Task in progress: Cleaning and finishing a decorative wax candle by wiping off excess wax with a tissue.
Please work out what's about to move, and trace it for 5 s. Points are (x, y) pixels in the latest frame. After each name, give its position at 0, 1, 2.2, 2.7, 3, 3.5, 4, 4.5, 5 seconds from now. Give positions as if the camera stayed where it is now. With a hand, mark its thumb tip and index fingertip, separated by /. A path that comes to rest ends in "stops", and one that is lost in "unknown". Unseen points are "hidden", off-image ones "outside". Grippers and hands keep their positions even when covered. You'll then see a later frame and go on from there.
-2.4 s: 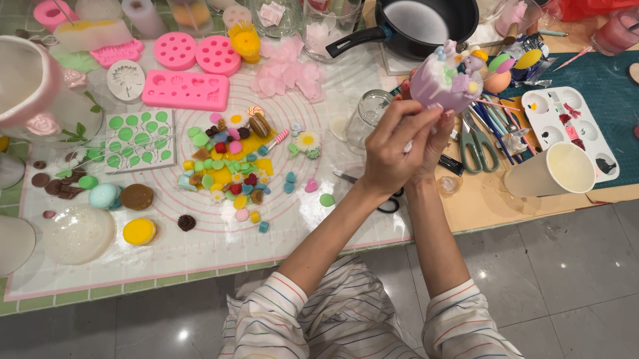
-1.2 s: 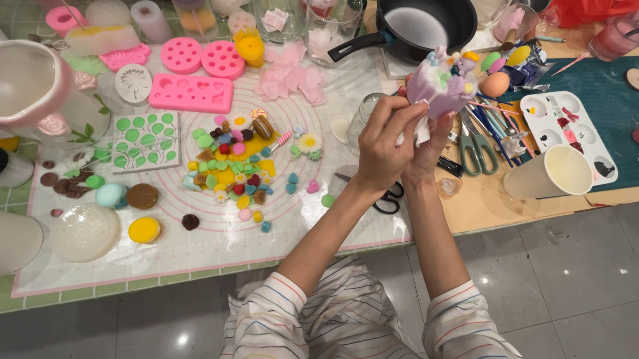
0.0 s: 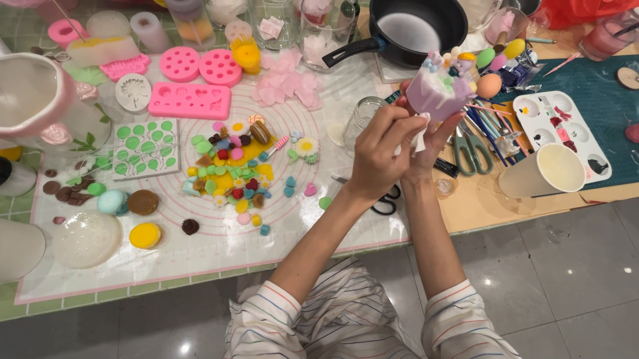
purple decorated cake candle: (440, 88) (474, 87) (445, 106) (439, 105) (459, 96) (448, 100) (445, 123) (412, 118) (378, 123)
crumpled white tissue: (417, 137) (415, 126) (408, 159) (402, 157) (406, 134) (406, 157) (411, 174) (392, 175) (467, 125)
left hand: (414, 131)/(422, 122) (422, 113)/(419, 107) (435, 151)/(419, 46) (423, 146)/(414, 43) (417, 153)/(397, 57) (414, 145)/(403, 58) (441, 166)/(439, 59) (401, 156)/(402, 36) (350, 159)/(388, 43)
right hand: (466, 116)/(412, 89) (510, 111)/(444, 82) (478, 109)/(412, 86) (471, 113)/(412, 87) (491, 109)/(422, 79) (488, 112)/(414, 86) (483, 134)/(415, 100) (459, 149)/(395, 124) (466, 136)/(514, 110)

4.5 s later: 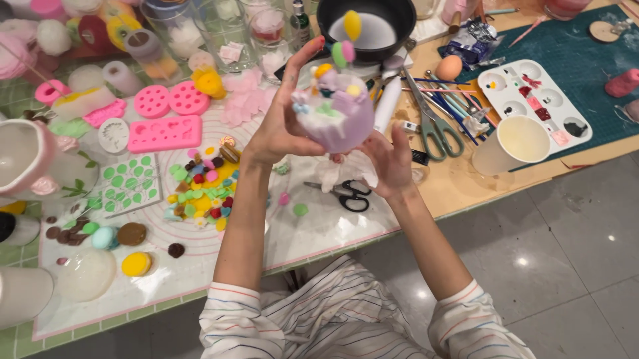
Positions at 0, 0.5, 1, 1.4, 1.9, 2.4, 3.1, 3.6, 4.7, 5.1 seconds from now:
purple decorated cake candle: (335, 113) (306, 124) (302, 84) (317, 90) (328, 101) (330, 104) (323, 107) stops
crumpled white tissue: (349, 170) (392, 107) (401, 138) (374, 118) (367, 122) (366, 128) (367, 130) (360, 129) (356, 131) (356, 132)
left hand: (325, 149)/(313, 40) (283, 162)/(301, 49) (301, 123)/(277, 36) (322, 114)/(279, 56) (335, 124)/(290, 60) (335, 134)/(297, 66) (333, 137)/(290, 72) stops
right hand: (403, 131)/(344, 121) (393, 118)/(430, 84) (395, 130)/(390, 111) (371, 119)/(365, 89) (364, 126)/(353, 98) (361, 130)/(353, 98) (357, 126)/(357, 116) (348, 125)/(355, 119) (346, 123)/(351, 119) (351, 123)/(355, 118)

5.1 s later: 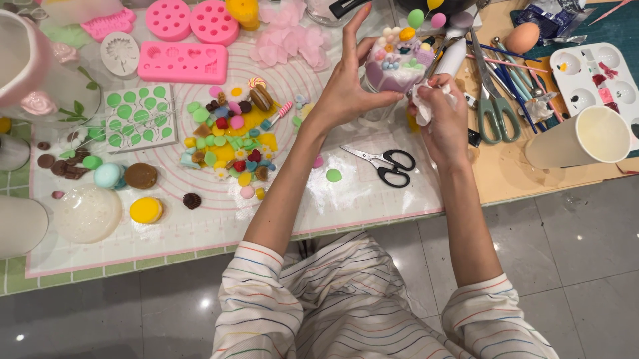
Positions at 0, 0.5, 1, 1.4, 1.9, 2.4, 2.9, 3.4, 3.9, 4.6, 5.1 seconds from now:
crumpled white tissue: (425, 102) (427, 107) (425, 109) (424, 110) (423, 109) (443, 103) (438, 108) (439, 113) (427, 125) (414, 110) (414, 104)
right hand: (423, 90)/(428, 85) (420, 89)/(424, 90) (419, 88)/(423, 89) (419, 87)/(422, 90) (426, 81)/(420, 86) (419, 85)/(430, 81) (422, 83)/(432, 81) (437, 96)/(432, 90) (435, 112)/(435, 104) (415, 100)/(414, 69) (418, 90)/(413, 68)

